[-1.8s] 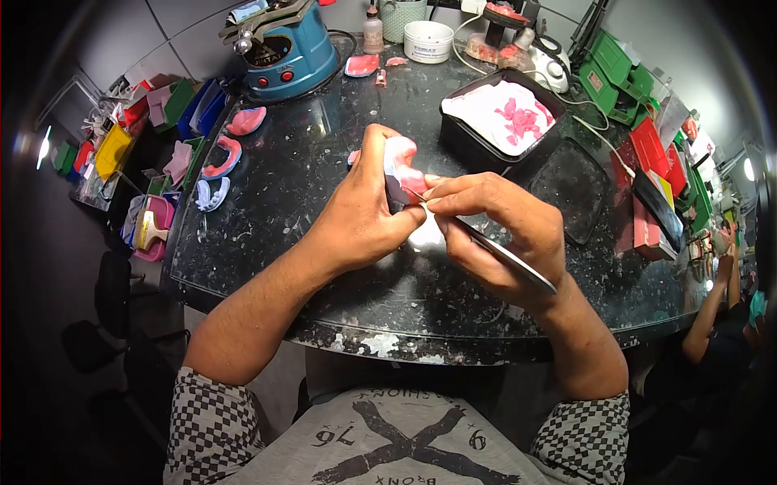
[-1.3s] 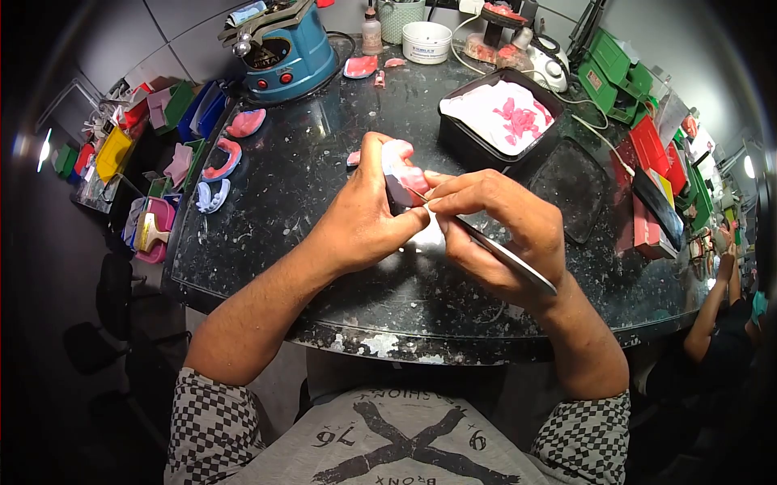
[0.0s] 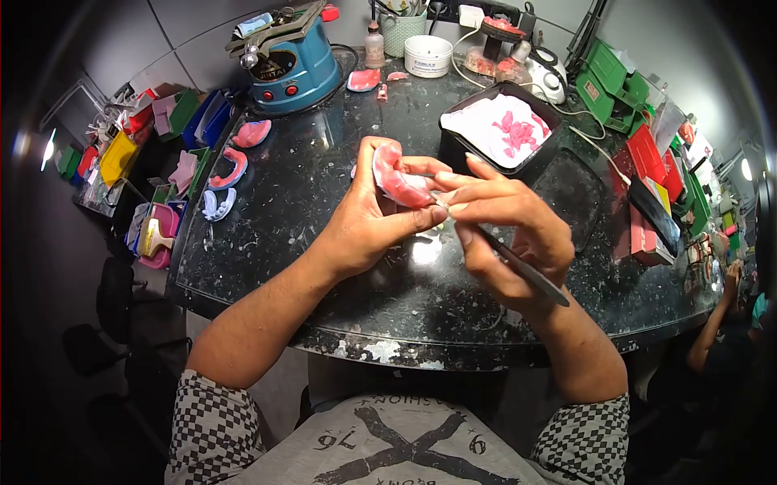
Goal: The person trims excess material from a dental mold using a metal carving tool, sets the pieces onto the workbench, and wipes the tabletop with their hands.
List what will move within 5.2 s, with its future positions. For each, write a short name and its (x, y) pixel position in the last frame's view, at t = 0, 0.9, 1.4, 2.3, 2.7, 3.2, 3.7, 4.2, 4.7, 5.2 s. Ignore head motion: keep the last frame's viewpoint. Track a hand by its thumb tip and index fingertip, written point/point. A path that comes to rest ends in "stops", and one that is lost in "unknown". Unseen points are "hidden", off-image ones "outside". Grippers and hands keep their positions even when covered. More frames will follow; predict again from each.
pink wax dental mold on blue cast: (398, 178) (404, 182) (446, 155) (438, 161) (439, 167) (413, 180) stops
metal carving knife: (500, 251) (471, 225) (496, 209) (497, 210) (495, 218) (535, 226) (483, 222) (488, 229) (486, 234) (483, 239)
left hand: (439, 212)/(406, 153) (401, 229)/(427, 152) (458, 242)/(415, 119) (444, 208)/(419, 121) (433, 191)/(429, 129) (394, 173)/(424, 145) (385, 177)/(415, 145) (390, 178)/(412, 142) (389, 177)/(413, 142) (386, 172)/(407, 146)
right hand: (457, 228)/(455, 210) (426, 225)/(425, 190) (460, 190)/(463, 161) (458, 195)/(463, 164) (450, 204)/(459, 171) (501, 177)/(475, 148) (448, 216)/(448, 193) (452, 215)/(450, 198) (450, 215)/(453, 201) (449, 220)/(454, 206)

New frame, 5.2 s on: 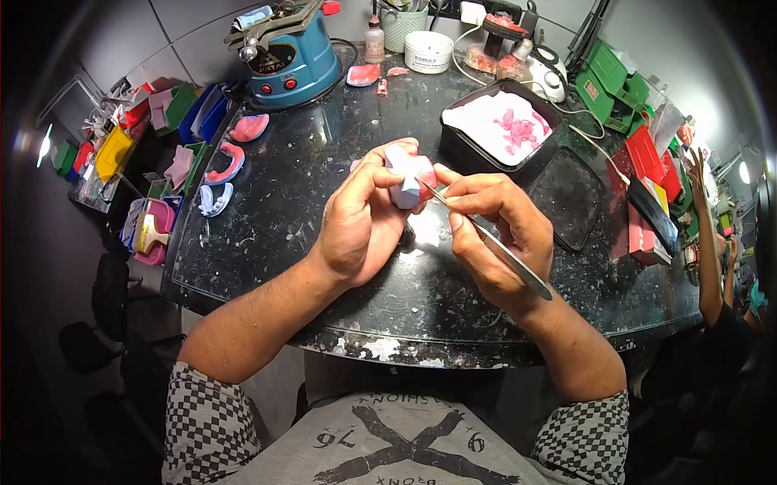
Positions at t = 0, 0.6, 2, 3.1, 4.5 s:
pink wax dental mold on blue cast: (409, 176) (410, 178) (411, 180) (417, 185) (418, 194)
left hand: (387, 167)/(409, 141) (384, 160)/(412, 143) (386, 163)/(421, 151) (391, 153)/(423, 160) (396, 165)/(427, 166)
right hand: (452, 216)/(458, 203) (447, 219)/(455, 206) (445, 217)/(452, 208) (448, 215)/(451, 201) (438, 225)/(446, 214)

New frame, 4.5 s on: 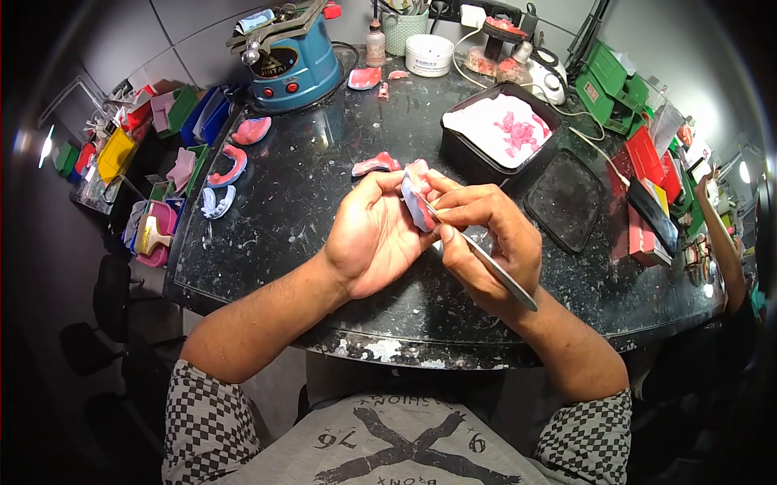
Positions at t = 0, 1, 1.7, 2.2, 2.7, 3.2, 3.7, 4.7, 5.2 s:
pink wax dental mold on blue cast: (419, 196) (410, 182) (393, 177) (394, 184) (415, 187) (414, 185) (413, 188) (409, 190) (411, 194)
metal carving knife: (475, 249) (475, 250) (488, 217) (483, 231) (490, 233) (489, 236) (486, 240) (478, 245) (474, 248)
left hand: (397, 168)/(427, 169) (376, 158)/(416, 147) (365, 131)/(430, 171) (365, 141)/(404, 146) (384, 150)/(427, 152) (381, 150)/(422, 146) (377, 153)/(424, 153) (377, 153)/(418, 157) (383, 153)/(415, 162)
right hand: (439, 227)/(446, 216) (439, 222)/(440, 206) (462, 201)/(463, 171) (448, 220)/(452, 197) (455, 221)/(460, 201) (454, 223)/(456, 203) (447, 224)/(451, 207) unknown

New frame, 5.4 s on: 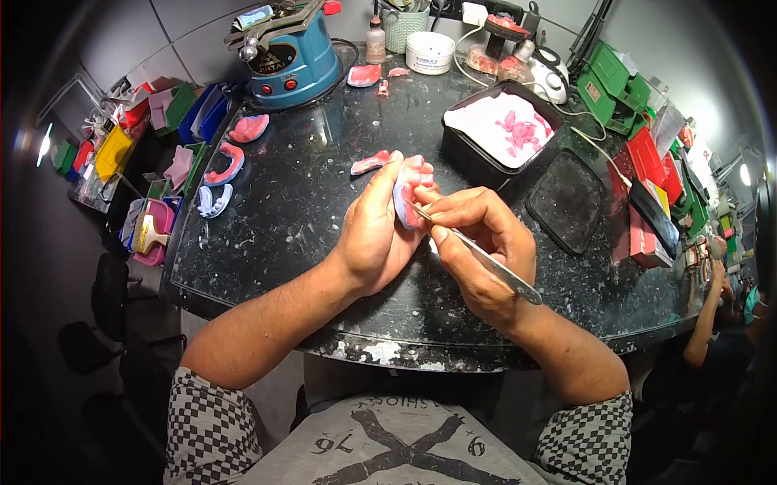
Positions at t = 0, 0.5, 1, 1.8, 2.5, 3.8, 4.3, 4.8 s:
pink wax dental mold on blue cast: (412, 195) (410, 195) (406, 191) (405, 189) (392, 181) (379, 162) (385, 167) (415, 183)
metal carving knife: (476, 251) (474, 255) (471, 249) (477, 248) (548, 227) (534, 180) (510, 186) (500, 205)
left hand: (386, 153)/(418, 162) (393, 152)/(415, 165) (385, 145)/(419, 159) (384, 147)/(417, 159) (373, 130)/(442, 164) (334, 114)/(411, 138) (393, 148)/(399, 135) (418, 162)/(419, 155)
right hand: (436, 231)/(438, 219) (435, 233)/(438, 225) (438, 240)/(435, 226) (438, 232)/(438, 216) (524, 197)/(497, 148) (520, 164)/(484, 158) (489, 170)/(478, 148) (471, 189)/(473, 168)

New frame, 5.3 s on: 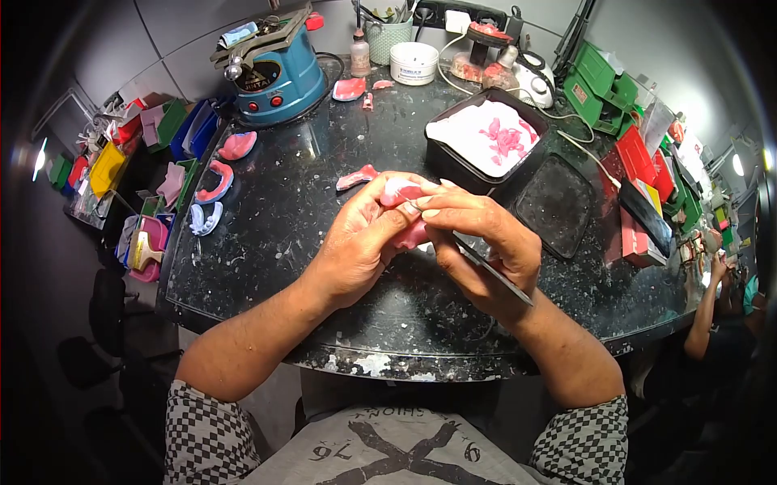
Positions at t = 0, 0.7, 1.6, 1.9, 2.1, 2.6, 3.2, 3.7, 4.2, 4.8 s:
pink wax dental mold on blue cast: (404, 212) (403, 213) (403, 214) (403, 213) (403, 212) (403, 208) (399, 204) (397, 199) (394, 196) (390, 196)
left hand: (409, 200)/(429, 183) (404, 201)/(422, 180) (407, 193)/(417, 181) (406, 194)/(414, 183) (407, 194)/(415, 183) (404, 191)/(412, 182) (402, 189)/(410, 179) (397, 188)/(403, 174) (392, 184)/(397, 169) (390, 181)/(391, 171)
right hand: (436, 237)/(429, 212) (432, 239)/(431, 213) (433, 231)/(434, 207) (433, 232)/(434, 207) (434, 231)/(435, 207) (436, 228)/(437, 206) (437, 224)/(438, 206) (439, 223)/(440, 206) stops

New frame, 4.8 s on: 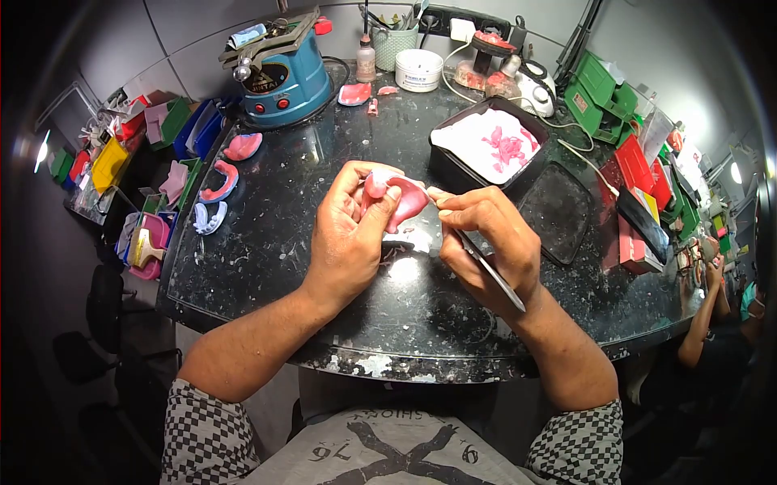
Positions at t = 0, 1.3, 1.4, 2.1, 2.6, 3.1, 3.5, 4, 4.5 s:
pink wax dental mold on blue cast: (396, 200) (397, 240) (401, 240) (401, 229) (409, 213) (418, 195) (418, 192) (393, 171) (391, 172)
metal carving knife: (470, 249) (472, 237) (470, 237) (475, 234) (468, 235) (479, 230) (481, 226) stops
left hand: (396, 186)/(397, 176) (380, 179)/(411, 204) (387, 186)/(415, 206) (391, 196)/(436, 200) (389, 212)/(418, 174) (423, 231)/(413, 164) (428, 221)/(415, 161) (407, 199)/(389, 145) (407, 203)/(386, 141)
right hand: (444, 230)/(449, 214) (426, 227)/(430, 220) (428, 226)/(434, 218) (429, 222)/(439, 208) (421, 243)/(427, 203) (439, 222)/(436, 194) (439, 221)/(439, 188) (446, 208)/(450, 171) (444, 210)/(446, 177)

